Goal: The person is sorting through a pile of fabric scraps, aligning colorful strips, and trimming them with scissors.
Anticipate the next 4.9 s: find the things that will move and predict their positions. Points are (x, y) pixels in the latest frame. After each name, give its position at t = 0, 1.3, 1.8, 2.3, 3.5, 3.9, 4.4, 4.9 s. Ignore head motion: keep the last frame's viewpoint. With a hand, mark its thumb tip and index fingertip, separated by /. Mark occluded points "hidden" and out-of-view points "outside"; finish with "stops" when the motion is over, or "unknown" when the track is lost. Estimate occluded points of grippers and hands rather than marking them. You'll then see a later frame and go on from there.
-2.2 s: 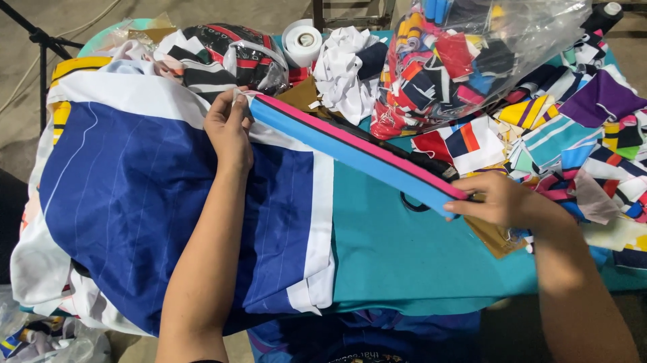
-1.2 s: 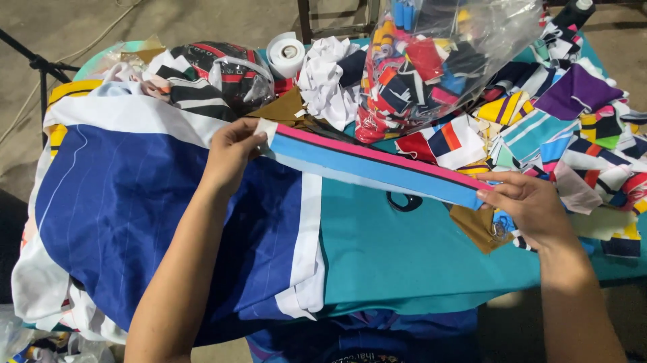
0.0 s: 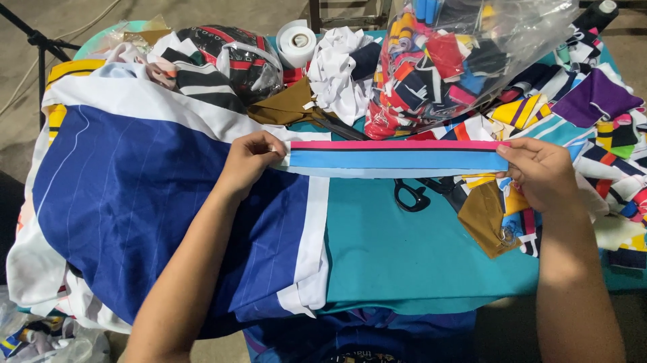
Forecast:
pink, black and blue striped fabric strip: (394, 157) (410, 166) (404, 169) (406, 169) (405, 166) (408, 170) (389, 172) (315, 189)
left hand: (280, 158)/(282, 153) (293, 175)/(290, 169) (295, 184)/(289, 173) (292, 179)/(296, 176) (300, 178)/(293, 183) (299, 182)/(293, 179) (295, 183)/(295, 174) (297, 182)/(297, 172)
right hand: (501, 149)/(504, 142) (525, 138)/(525, 138) (514, 135)/(516, 137) (505, 135)/(508, 135) (508, 140)/(513, 143) (506, 141)/(514, 136) (444, 147)/(449, 135) (310, 181)/(309, 172)

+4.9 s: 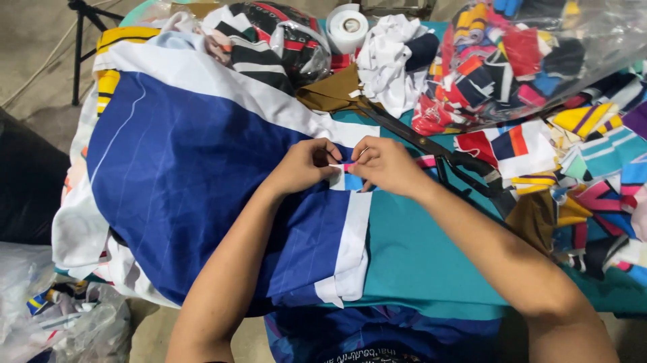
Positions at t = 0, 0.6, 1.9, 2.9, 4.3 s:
pink, black and blue striped fabric strip: (356, 179) (367, 185) (377, 162) (375, 153) (376, 156)
left hand: (338, 171)/(338, 161) (343, 171)/(341, 162) (336, 149)/(344, 142) (341, 141)/(348, 138) (340, 151)/(346, 146)
right hand: (353, 172)/(352, 162) (358, 162)/(344, 157) (395, 178)/(396, 175) (401, 163)/(401, 159) (412, 161)/(410, 161)

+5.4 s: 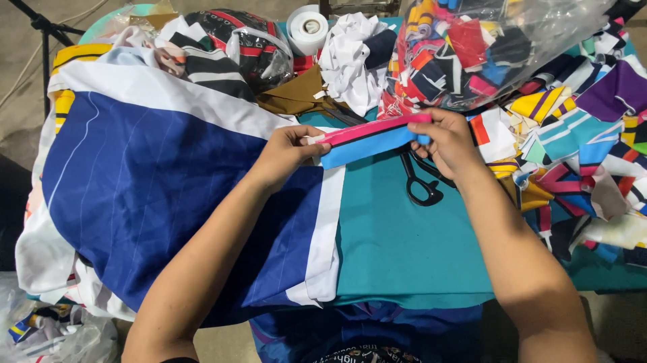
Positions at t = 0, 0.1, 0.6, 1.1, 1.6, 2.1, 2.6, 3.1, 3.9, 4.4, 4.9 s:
pink, black and blue striped fabric strip: (372, 139) (376, 137) (380, 143) (379, 149) (351, 166) (350, 166) (346, 164) (346, 170) (359, 165) (353, 168) (351, 166)
left hand: (330, 148)/(331, 139) (332, 151)/(335, 142) (341, 154)/(342, 148) (341, 157)/(344, 152) (343, 160)/(347, 156) (343, 161)/(348, 157) (342, 162)/(350, 159) (338, 161)/(350, 163) (340, 169)/(353, 161) (340, 169)/(352, 161) (338, 164)/(354, 155)
right hand: (410, 127)/(409, 122) (411, 121)/(411, 119) (412, 119)/(414, 120) (413, 128)/(412, 127) (357, 159)/(356, 154) (354, 156)/(357, 151) (347, 166)/(346, 159) (351, 167)/(348, 161) (358, 167)/(353, 158) (366, 164)/(359, 165) (364, 162)/(362, 167)

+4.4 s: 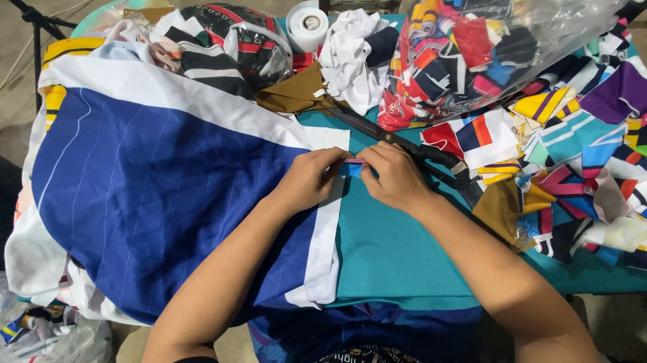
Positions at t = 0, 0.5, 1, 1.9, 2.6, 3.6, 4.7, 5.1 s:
left hand: (339, 168)/(351, 159) (337, 162)/(353, 154) (333, 164)/(352, 151) (331, 161)/(337, 151) (327, 159)/(333, 151) (345, 167)/(353, 161) (343, 158)/(346, 154) (345, 170)/(352, 164)
right hand: (365, 162)/(359, 164) (363, 161)/(361, 165) (365, 158)/(360, 161) (368, 157)/(362, 156) (372, 156)/(365, 154) (368, 151)/(370, 142) (353, 168)/(349, 162) (359, 166)/(352, 153)

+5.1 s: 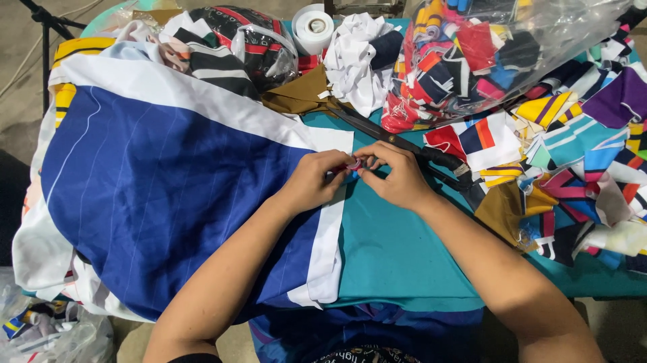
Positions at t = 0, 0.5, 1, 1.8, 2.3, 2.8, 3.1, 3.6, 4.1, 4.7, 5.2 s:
left hand: (347, 172)/(355, 166) (347, 171)/(350, 164) (350, 172)/(346, 165) (351, 170)/(348, 158) (352, 166)/(348, 160) (353, 168)/(353, 165) (350, 166)/(351, 161) (350, 164)/(354, 148) (347, 161)/(349, 156) (353, 168)/(355, 164) (353, 170)/(354, 165)

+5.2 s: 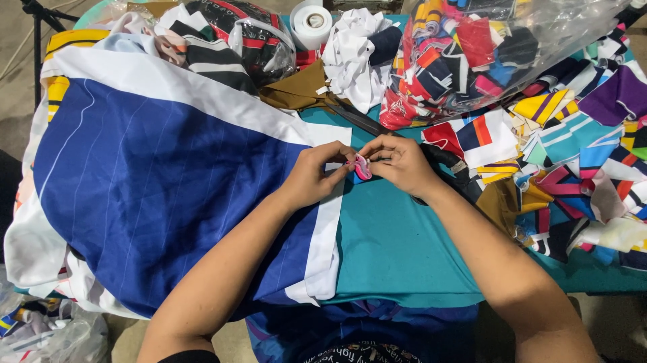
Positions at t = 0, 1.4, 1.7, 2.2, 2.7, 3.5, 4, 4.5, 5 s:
pink, black and blue striped fabric strip: (362, 168) (355, 162) (354, 158) (362, 167) (368, 156) (361, 160) (374, 153) (370, 145) (368, 142)
left hand: (352, 166)/(353, 161) (351, 161)/(352, 147) (351, 161)/(350, 153) (353, 165)/(355, 158) (351, 159)/(349, 146) (356, 159)/(356, 152) (356, 147)/(371, 146) (371, 145)/(365, 149) (367, 139)/(359, 144)
right hand: (366, 167)/(359, 151) (360, 166)/(358, 153) (359, 163)/(358, 153) (359, 165)/(357, 152) (364, 160)/(363, 153) (368, 157)/(363, 146) (380, 144)/(373, 136) (378, 147)/(375, 136) (407, 139)/(381, 122)

